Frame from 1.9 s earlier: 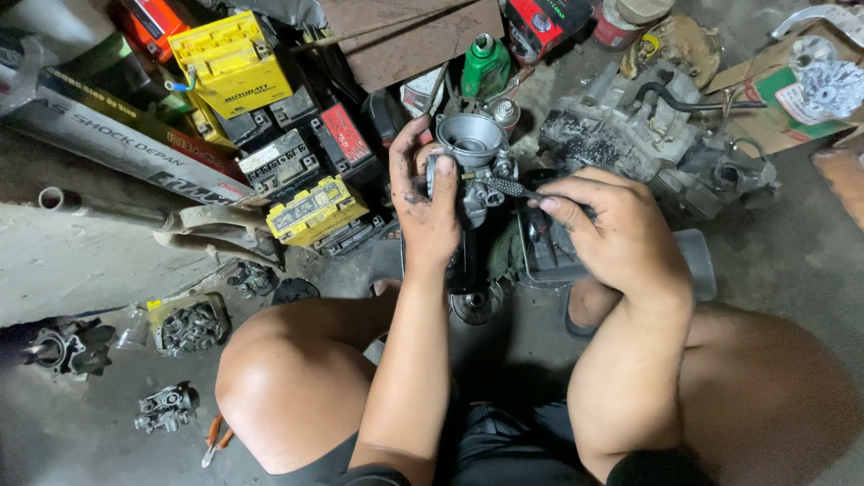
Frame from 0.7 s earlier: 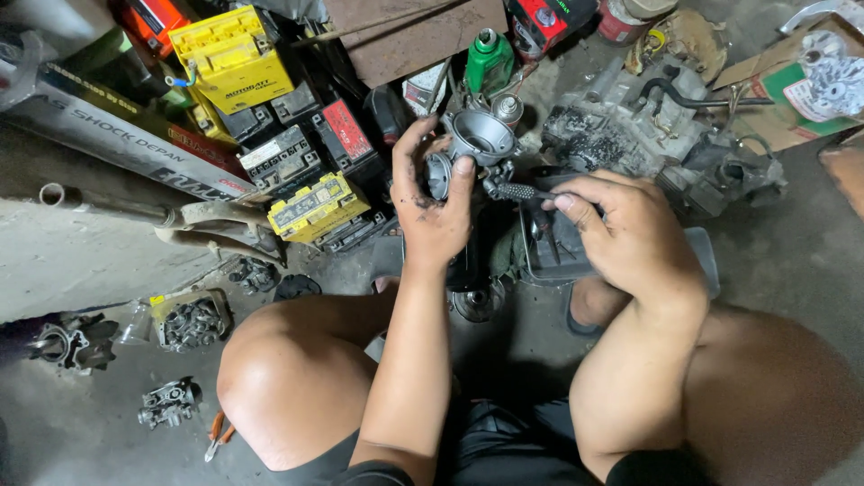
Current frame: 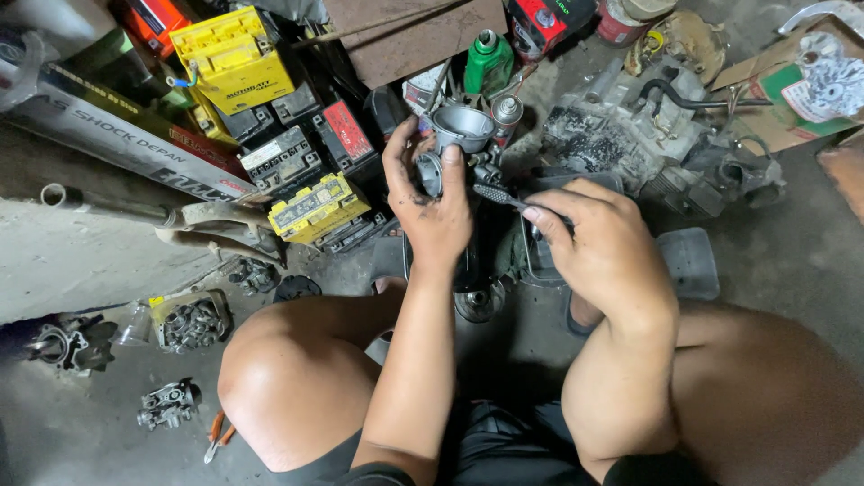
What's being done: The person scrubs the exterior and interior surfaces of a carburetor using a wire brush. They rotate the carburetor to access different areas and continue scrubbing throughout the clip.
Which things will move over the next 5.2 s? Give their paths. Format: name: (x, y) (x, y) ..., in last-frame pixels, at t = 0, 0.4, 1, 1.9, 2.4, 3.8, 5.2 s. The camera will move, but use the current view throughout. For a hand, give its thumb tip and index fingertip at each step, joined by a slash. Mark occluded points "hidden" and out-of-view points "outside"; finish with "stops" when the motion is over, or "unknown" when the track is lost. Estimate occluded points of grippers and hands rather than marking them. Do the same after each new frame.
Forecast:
silver carburetor with funnel mouth: (462, 157) (473, 167) (483, 161) (455, 164) (452, 183) (444, 182) (432, 176)
small dark scrubbing brush: (522, 205) (547, 193) (548, 184) (569, 167) hidden (528, 192) (516, 216)
left hand: (452, 148)/(410, 121) (440, 149)/(424, 121) (470, 148)/(438, 123) (414, 144)/(419, 124) (400, 142)/(446, 133) (394, 152)/(420, 115) (384, 151)/(390, 110)
right hand: (531, 208)/(522, 204) (560, 194)/(549, 189) (558, 190)/(546, 185) (583, 176)/(572, 180) (511, 220)/(507, 208) (543, 196)/(532, 186) (522, 218)/(517, 212)

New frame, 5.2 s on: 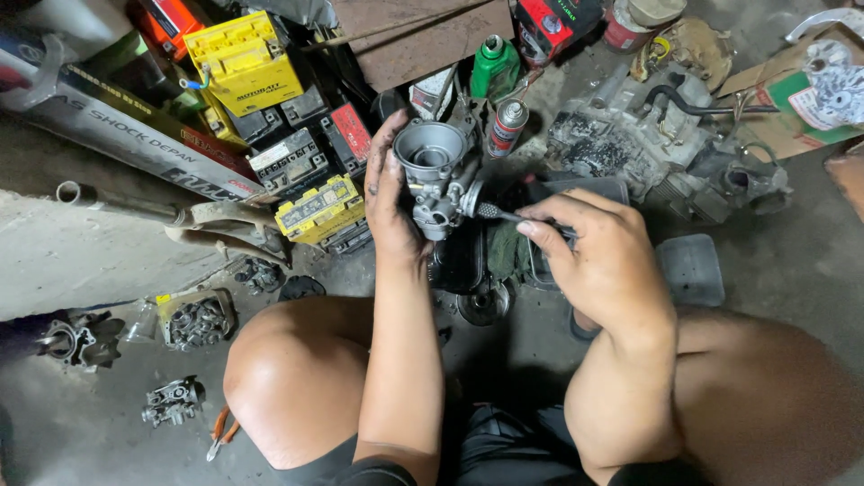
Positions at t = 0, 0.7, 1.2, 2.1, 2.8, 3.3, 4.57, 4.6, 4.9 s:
silver carburetor with funnel mouth: (437, 180) (443, 179) (434, 173) (458, 176) (460, 172) (469, 187) (461, 195) stops
small dark scrubbing brush: (520, 220) (522, 214) (528, 201) (535, 195) (537, 211) (539, 200) (549, 205) (550, 204) (549, 195)
left hand: (390, 154)/(396, 114) (396, 152)/(406, 117) (392, 147)/(406, 124) (410, 134)/(438, 122) (420, 146)/(426, 122) (434, 153)/(445, 131) (420, 151)/(465, 162) stops
right hand: (526, 223)/(521, 216) (529, 214)/(526, 212) (539, 210)/(544, 206) (542, 195)/(542, 193) (547, 212)/(539, 204) (551, 200)/(544, 192) (564, 202)/(554, 195) (569, 201)/(559, 195) (561, 194)/(555, 189)

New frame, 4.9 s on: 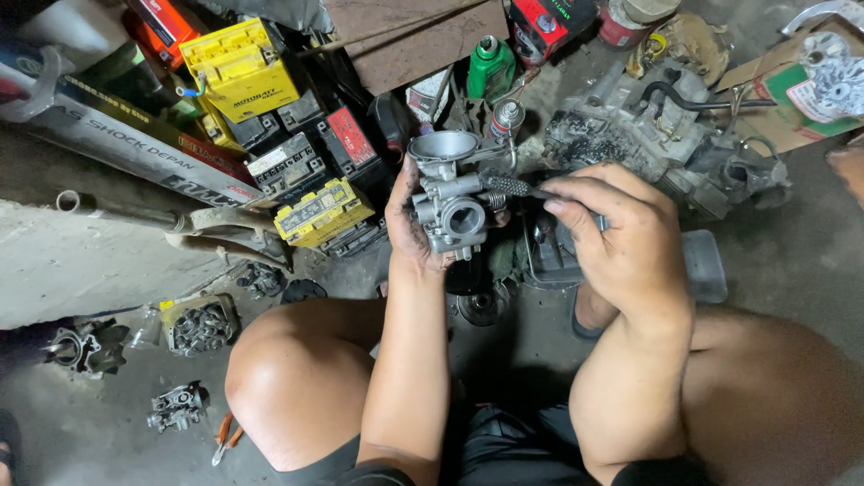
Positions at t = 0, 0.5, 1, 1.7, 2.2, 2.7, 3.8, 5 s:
silver carburetor with funnel mouth: (451, 193) (439, 189) (432, 167) (444, 173) (399, 177) (431, 178) (439, 164) (436, 153)
small dark scrubbing brush: (537, 193) (529, 201) (497, 213) (503, 206) (508, 201) (507, 204) (518, 194) (507, 198)
left hand: (409, 157)/(454, 156) (392, 162)/(438, 150) (467, 188)/(425, 125) (478, 199)/(451, 137) (342, 149)/(387, 130) (403, 164)/(402, 121) (399, 138)/(400, 132) (405, 144)/(395, 134)
right hand: (548, 192)/(543, 187) (538, 197)/(529, 192) (516, 221)/(513, 210) (471, 221)/(474, 218) (522, 205)/(516, 192) (517, 206)/(503, 197) (533, 202)/(539, 193) (515, 208)/(522, 202)

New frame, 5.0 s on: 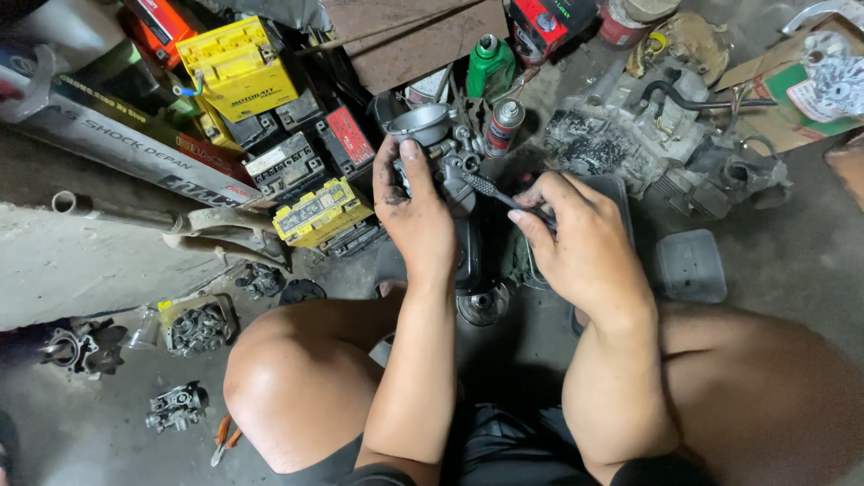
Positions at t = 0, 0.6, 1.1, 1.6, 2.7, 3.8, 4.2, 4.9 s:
silver carburetor with funnel mouth: (437, 155) (440, 157) (447, 156) (435, 157) (458, 156) (460, 168) (488, 171) (491, 171)
small dark scrubbing brush: (509, 201) (500, 200) (500, 198) (511, 193) (540, 181) (544, 193) (535, 188) (564, 183)
left hand: (407, 147)/(397, 136) (411, 147)/(398, 136) (424, 151)/(403, 140) (418, 146)/(394, 135) (463, 153)/(428, 129) (436, 145)/(428, 132) (472, 151)/(461, 137) (471, 151)/(461, 137)
right hand: (517, 211)/(525, 205) (508, 210)/(515, 203) (507, 209)/(516, 205) (513, 200)/(524, 196) (548, 189)/(550, 185) (557, 199)/(561, 192) (543, 193)/(546, 189) (573, 188)/(578, 184)

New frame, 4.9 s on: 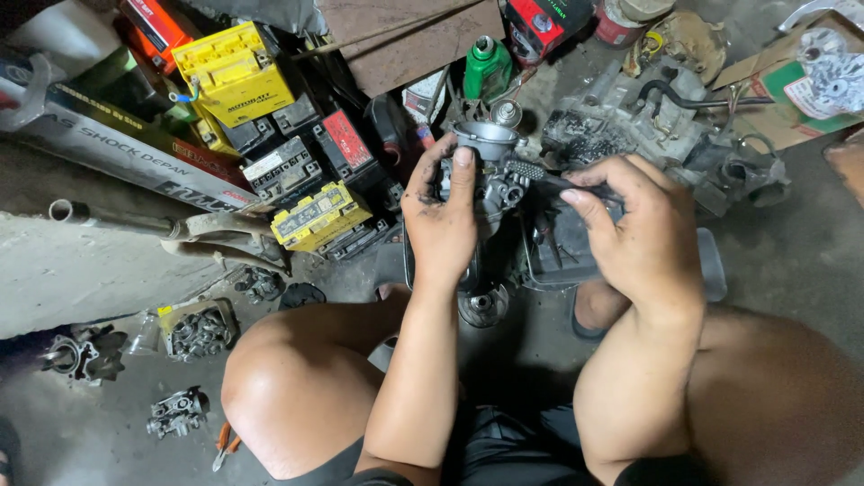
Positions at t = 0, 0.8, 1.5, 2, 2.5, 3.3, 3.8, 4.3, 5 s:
silver carburetor with funnel mouth: (485, 171) (481, 183) (480, 184) (470, 171) (460, 169) (461, 167) (459, 164) (449, 166) (442, 165)
small dark scrubbing brush: (558, 182) (566, 171) (563, 183) (545, 184) (534, 193) (557, 184) (548, 194) (547, 196) (528, 199)
left hand: (465, 151)/(455, 137) (436, 151)/(446, 137) (437, 153)/(453, 142) (443, 155)/(440, 136) (434, 151)/(423, 134) (433, 150)/(422, 129) (429, 156)/(411, 132) (407, 155)/(400, 133) (391, 152)/(397, 132)
right hand: (567, 187)/(571, 182) (572, 173)/(582, 175) (568, 181)/(571, 176) (555, 189)/(557, 183) (546, 198)/(544, 194) (568, 193)/(568, 184) (561, 200)/(559, 191) (562, 200)/(565, 194) (539, 203)/(543, 195)

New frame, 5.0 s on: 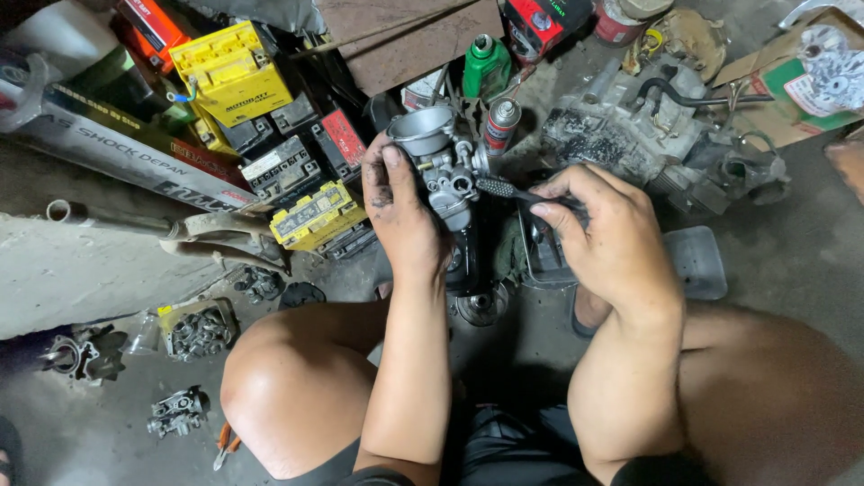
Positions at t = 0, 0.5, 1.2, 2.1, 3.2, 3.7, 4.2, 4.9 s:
silver carburetor with funnel mouth: (440, 163) (447, 165) (457, 161) (459, 165) (437, 153) (440, 153) (446, 154) (449, 154)
small dark scrubbing brush: (527, 197) (552, 192) (541, 196) hidden (479, 199) (487, 200) (490, 216) (511, 202)
left hand: (389, 150)/(395, 131) (397, 166)/(381, 134) (448, 161)/(395, 133) (497, 188)/(447, 157) (395, 153)/(392, 136) (411, 154)/(401, 139) (411, 156)/(405, 140) (416, 158)/(411, 140)
right hand: (538, 202)/(542, 193) (568, 193)/(566, 189) (555, 204)/(558, 197) (474, 222)/(473, 212) (489, 205)/(480, 195) (496, 206)/(491, 196) (507, 217)/(494, 212) (525, 213)/(515, 202)

